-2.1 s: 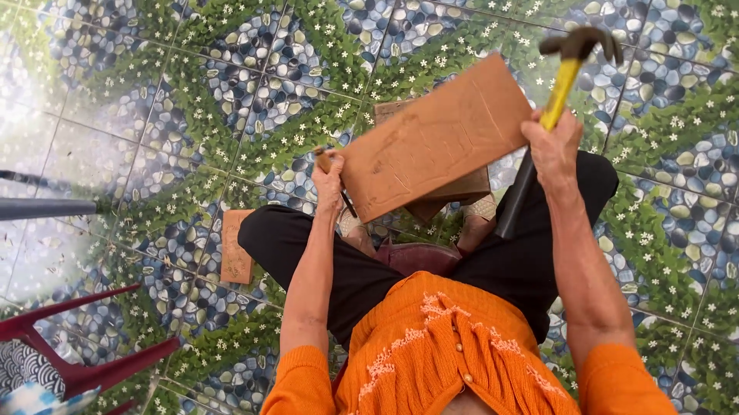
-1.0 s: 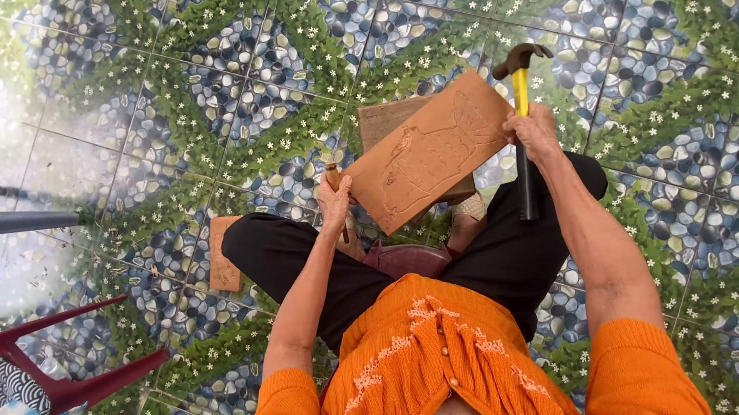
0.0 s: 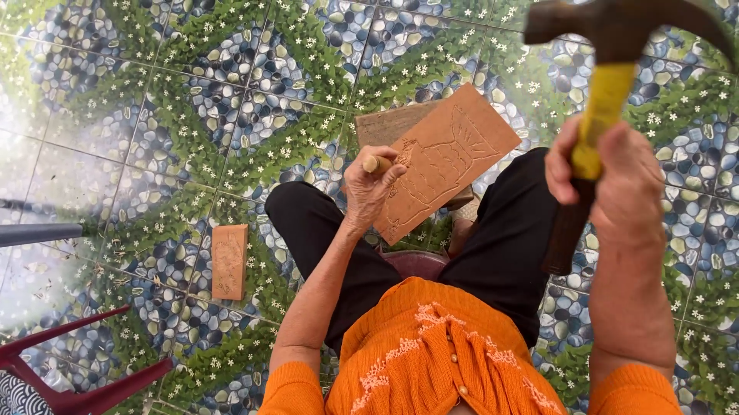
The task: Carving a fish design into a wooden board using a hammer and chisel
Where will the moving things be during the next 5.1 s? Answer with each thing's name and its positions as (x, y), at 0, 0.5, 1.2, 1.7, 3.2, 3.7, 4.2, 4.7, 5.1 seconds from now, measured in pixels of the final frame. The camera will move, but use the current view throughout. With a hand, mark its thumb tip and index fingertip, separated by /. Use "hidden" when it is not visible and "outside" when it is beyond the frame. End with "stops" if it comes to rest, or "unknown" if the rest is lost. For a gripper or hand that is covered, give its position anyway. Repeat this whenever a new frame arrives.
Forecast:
claw hammer with yellow and black handle: (593, 138) (498, 217) (465, 217) (461, 217) (459, 219) (461, 223) (455, 226) stops
chisel with wooden handle: (376, 166) (379, 176) (386, 177) (386, 177) (351, 158) (349, 176) (351, 163) (374, 178) (381, 183)
left hand: (403, 166)/(393, 157) (394, 171)/(389, 164) (399, 175)/(392, 166) (398, 174)/(389, 168) (369, 159)/(375, 137) (362, 182)/(377, 158) (376, 163)/(362, 153) (388, 175)/(378, 166) (394, 182)/(387, 174)
right hand: (606, 134)/(560, 148) (502, 212)/(483, 221) (463, 214)/(454, 227) (459, 216)/(452, 228) (459, 217)/(449, 225) (460, 219)/(450, 225) (453, 224)/(446, 232) stops

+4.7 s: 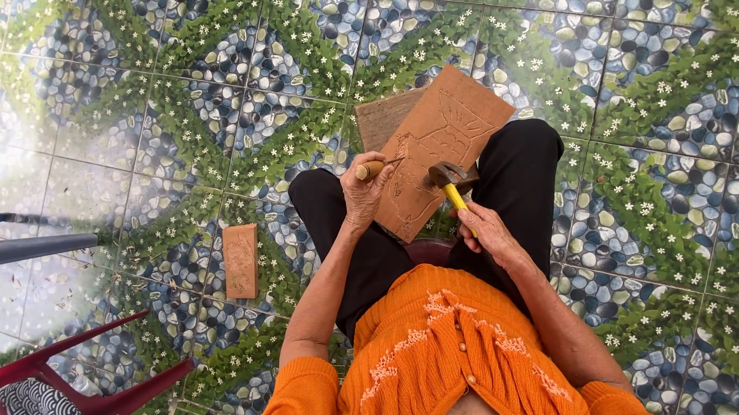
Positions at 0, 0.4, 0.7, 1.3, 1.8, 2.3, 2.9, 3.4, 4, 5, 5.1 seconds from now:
claw hammer with yellow and black handle: (463, 210) (460, 211) (458, 212) (445, 252) (444, 257) (439, 257) (443, 244) (444, 239) (434, 238) (428, 239) (428, 249)
chisel with wooden handle: (378, 167) (385, 172) (385, 179) (396, 180) (395, 178) (395, 178) (397, 175) (398, 174) (393, 172) (387, 170) (385, 172)
left hand: (391, 163)/(381, 154) (397, 170)/(390, 162) (398, 177)/(390, 169) (408, 182)/(402, 170) (406, 178)/(402, 170) (406, 177)/(401, 168) (408, 177)/(403, 167) (407, 178)/(403, 169) (401, 174)/(396, 165) (395, 167)/(391, 159) (396, 168)/(392, 160)
right hand: (460, 209)/(453, 217) (457, 211)/(451, 219) (456, 212)/(450, 220) (441, 253)/(431, 235) (437, 261)/(428, 242) (430, 260)/(422, 242) (439, 243)/(428, 234) (440, 247)/(434, 230) (425, 248)/(419, 233) (419, 244)/(415, 229) (418, 254)/(412, 236)

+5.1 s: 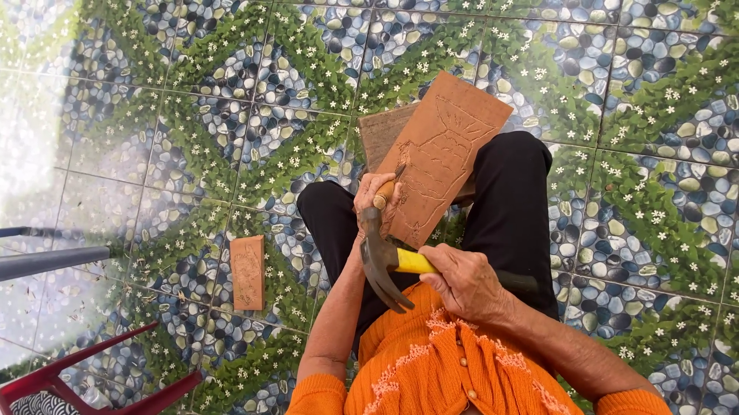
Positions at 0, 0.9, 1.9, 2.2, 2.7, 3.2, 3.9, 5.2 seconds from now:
claw hammer with yellow and black handle: (432, 265) (438, 231) (532, 165) (529, 167) (468, 239) (432, 265) (432, 252) (434, 262)
right hand: (422, 271)/(416, 252) (439, 230)/(432, 237) (520, 152)/(520, 153) (524, 156)/(511, 160) (462, 238)/(450, 222) (425, 270)/(414, 247) (422, 260)/(415, 238) (423, 268)/(415, 246)

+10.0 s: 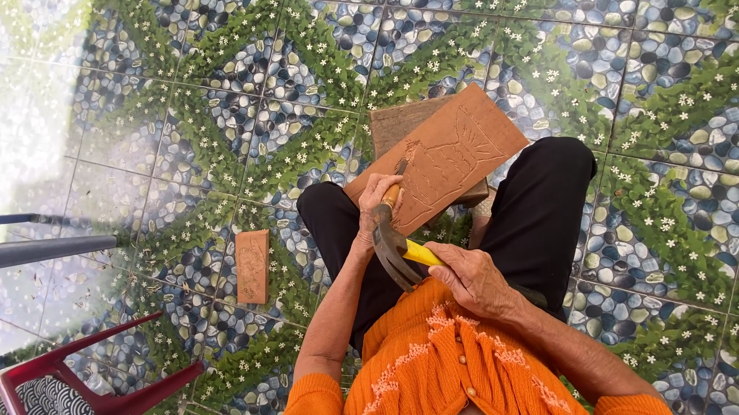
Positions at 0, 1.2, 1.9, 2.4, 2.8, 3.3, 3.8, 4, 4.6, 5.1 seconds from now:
right hand: (431, 265)/(421, 243) (427, 265)/(417, 244) (425, 264)/(415, 245) (425, 275)/(414, 251) (422, 274)/(412, 251) (433, 258)/(424, 238) (427, 260)/(418, 238) (426, 260)/(417, 238) (428, 251)/(421, 233) (428, 257)/(418, 237)

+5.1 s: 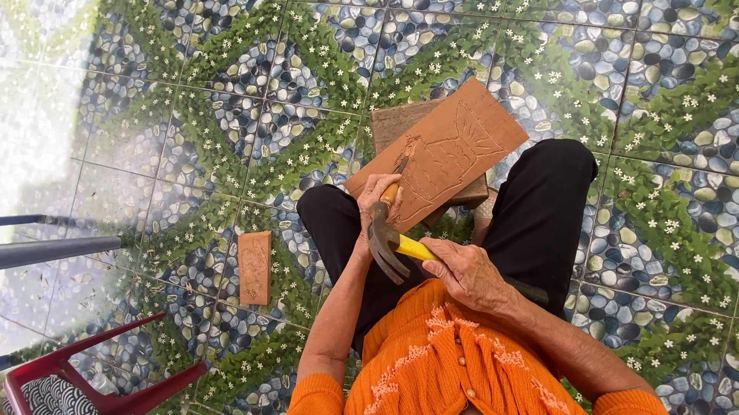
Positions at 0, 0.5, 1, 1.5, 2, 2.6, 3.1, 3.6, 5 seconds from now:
claw hammer with yellow and black handle: (433, 256) (432, 265) (433, 257) (507, 203) (523, 189) (501, 197) (520, 203) (558, 204) (513, 229)
chisel with wooden handle: (394, 184) (395, 186) (395, 185) (372, 140) (375, 129) (372, 140) (374, 142) (353, 148) (389, 196)
small wooden stool: (430, 153) (430, 153) (430, 153) (430, 153) (432, 152) (432, 160) (432, 172) stops
left hand: (401, 186)/(400, 176) (404, 184)/(403, 173) (402, 182)/(402, 172) (377, 133)/(378, 126) (385, 130)/(395, 106) (387, 141)/(391, 118) (389, 146)/(383, 136) (371, 147)/(363, 139) (403, 193)/(395, 186)
right hand: (427, 259)/(418, 240) (423, 268)/(414, 248) (426, 259)/(418, 242) (490, 192)/(489, 190) (523, 174)/(525, 176) (495, 182)/(498, 184) (509, 189)/(514, 190) (549, 186)/(543, 191) (510, 228)/(499, 230)

